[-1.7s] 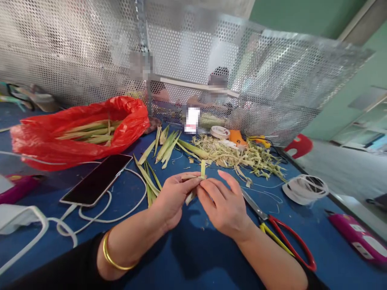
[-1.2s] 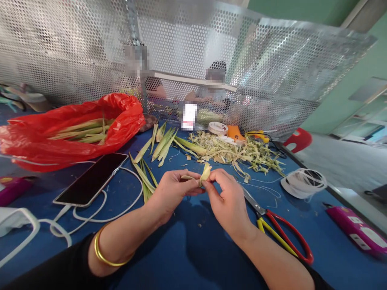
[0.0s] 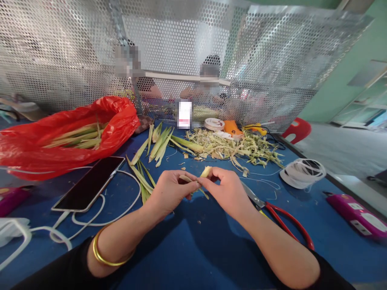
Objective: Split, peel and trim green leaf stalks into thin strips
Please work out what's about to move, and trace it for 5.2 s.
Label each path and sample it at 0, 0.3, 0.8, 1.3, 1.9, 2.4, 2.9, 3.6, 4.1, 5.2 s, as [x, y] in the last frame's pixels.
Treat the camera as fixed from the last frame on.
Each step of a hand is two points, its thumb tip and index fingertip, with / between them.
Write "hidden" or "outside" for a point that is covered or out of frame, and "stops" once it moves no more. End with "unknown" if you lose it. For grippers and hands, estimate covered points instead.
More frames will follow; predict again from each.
woven green leaf figure: [199, 181] [200, 177] [199, 178] [196, 183] [193, 185] [196, 185] [196, 185] [197, 189] [199, 186] [200, 182]
left hand: [203, 184]/[202, 185] [205, 178]/[204, 177] [202, 176]/[202, 181] [199, 177]/[198, 176] [198, 180]/[200, 180] [198, 179]/[202, 180] [199, 178]/[203, 181] [200, 182]/[205, 184] stops
right hand: [200, 178]/[206, 187] [204, 170]/[204, 178] [203, 173]/[206, 183] [203, 173]/[205, 183] [199, 176]/[199, 179] [200, 175]/[201, 184] [200, 174]/[204, 181] [204, 178]/[207, 187] [203, 176]/[207, 184] [206, 175]/[208, 179]

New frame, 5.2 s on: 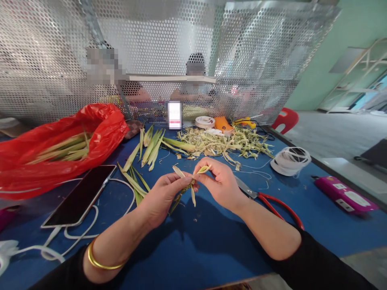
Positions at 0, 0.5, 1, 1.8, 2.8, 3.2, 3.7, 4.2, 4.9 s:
woven green leaf figure: [189, 182] [181, 177] [182, 178] [180, 181] [186, 192] [191, 185] [182, 181] [192, 193] [180, 174]
short thin white string: [257, 172] [253, 173] [250, 173] [199, 183] [188, 185] [192, 181] [181, 179] [193, 185] [176, 180]
left hand: [193, 176]/[197, 185] [188, 171]/[189, 181] [185, 172]/[189, 181] [184, 172]/[191, 174] [192, 184]/[193, 190] [196, 182]/[195, 185] [185, 175]/[186, 178] [195, 190]/[192, 190] [182, 172]/[180, 173]
right hand: [194, 174]/[197, 178] [218, 159]/[215, 156] [250, 171]/[250, 174] [192, 166]/[196, 170] [194, 177]/[193, 181] [195, 178]/[197, 180] [191, 179]/[189, 187] [192, 179]/[197, 182] [187, 179]/[185, 186]

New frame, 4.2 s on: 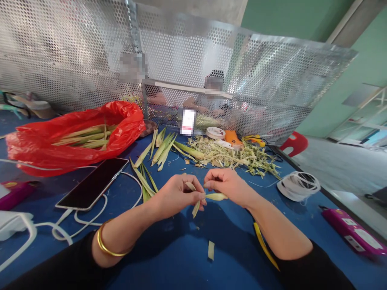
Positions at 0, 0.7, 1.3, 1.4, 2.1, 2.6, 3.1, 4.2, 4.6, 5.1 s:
woven green leaf figure: [202, 198] [191, 179] [203, 203] [202, 195] [188, 181] [200, 187] [185, 177] [183, 176] [187, 185] [202, 212]
short thin white string: [205, 191] [193, 183] [204, 191] [205, 187] [193, 187] [202, 187] [193, 185] [192, 182] [195, 184] [198, 196]
left hand: [206, 196]/[202, 196] [193, 176]/[191, 177] [202, 200]/[202, 201] [204, 195]/[202, 196] [190, 184]/[192, 186] [203, 185]/[199, 186] [190, 181]/[192, 182] [191, 178]/[192, 180] [189, 184]/[192, 186] [202, 215]/[199, 207]
right hand: [202, 185]/[206, 189] [199, 184]/[196, 190] [205, 180]/[206, 185] [204, 180]/[206, 185] [197, 190]/[199, 198] [203, 183]/[205, 188] [199, 185]/[198, 194] [200, 184]/[198, 191] [200, 181]/[200, 187] [201, 192]/[201, 197]

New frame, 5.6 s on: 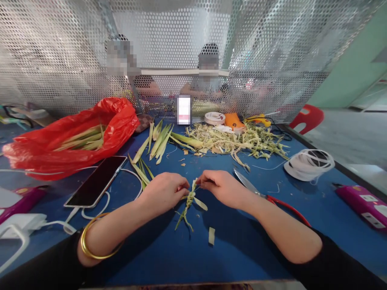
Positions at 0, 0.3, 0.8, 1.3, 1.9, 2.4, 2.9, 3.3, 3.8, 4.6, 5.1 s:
short thin white string: [193, 188] [188, 188] [188, 188] [192, 190] [196, 191] [195, 187] [192, 191] [193, 187] [193, 181] stops
left hand: [187, 189]/[189, 192] [184, 189]/[181, 195] [186, 185]/[181, 191] [192, 189]/[195, 189] [197, 189]/[193, 193] [194, 186]/[192, 186] [194, 188]/[192, 188] [190, 190]/[192, 189] [190, 184]/[192, 185] [191, 180]/[194, 183] [190, 180]/[193, 183]
right hand: [202, 183]/[199, 187] [201, 190]/[198, 196] [202, 193]/[201, 201] [199, 193]/[203, 200] [199, 177]/[193, 169] [199, 186]/[200, 189] [196, 190]/[196, 191] [199, 185]/[189, 182] [200, 184]/[193, 179] [199, 179]/[196, 182] [196, 181]/[193, 181]

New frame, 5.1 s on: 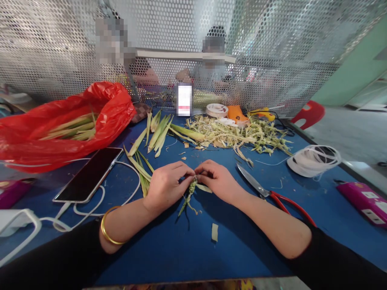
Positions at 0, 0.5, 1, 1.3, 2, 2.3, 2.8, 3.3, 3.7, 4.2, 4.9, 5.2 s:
woven green leaf figure: [192, 188] [189, 185] [188, 182] [184, 185] [191, 190] [191, 192] [190, 194] [185, 194] [188, 198] [190, 200] [189, 189] [193, 192]
left hand: [192, 175]/[195, 178] [190, 173]/[193, 177] [180, 169]/[181, 173] [180, 171]/[181, 175] [192, 171]/[192, 178] [193, 173]/[192, 180] [192, 176]/[191, 182] [195, 176]/[192, 181] [196, 184]/[195, 192] [201, 181]/[198, 189] [197, 178]/[193, 178] [193, 180]/[194, 181]
right hand: [197, 176]/[195, 176] [204, 175]/[203, 181] [209, 181]/[210, 187] [199, 179]/[200, 188] [199, 180]/[200, 186] [199, 181]/[199, 187] [204, 184]/[205, 190] [197, 176]/[200, 182] [195, 173]/[198, 179] [199, 170]/[200, 176] [197, 177]/[198, 181] [200, 178]/[191, 178]

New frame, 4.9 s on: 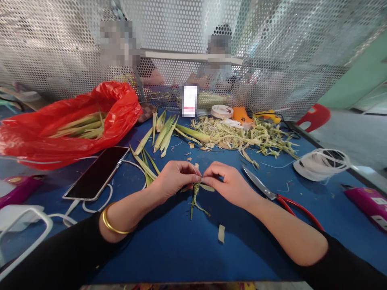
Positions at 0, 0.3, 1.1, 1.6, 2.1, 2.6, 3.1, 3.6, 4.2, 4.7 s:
woven green leaf figure: [196, 189] [200, 193] [198, 189] [199, 186] [195, 180] [197, 184] [195, 187] [209, 166] [208, 169] [198, 169]
left hand: [204, 179]/[201, 178] [201, 181]/[201, 182] [197, 174]/[199, 177] [199, 174]/[199, 177] [188, 169]/[189, 172] [201, 167]/[196, 171] [199, 171]/[197, 176] [208, 170]/[200, 158] [214, 167]/[210, 168] [207, 165]/[205, 168]
right hand: [204, 178]/[206, 182] [206, 178]/[198, 178] [204, 176]/[198, 177] [205, 173]/[205, 176] [221, 181]/[222, 182] [206, 176]/[207, 180] [204, 178]/[205, 181] [214, 157]/[214, 166] [218, 156]/[216, 164] [216, 156]/[215, 162]

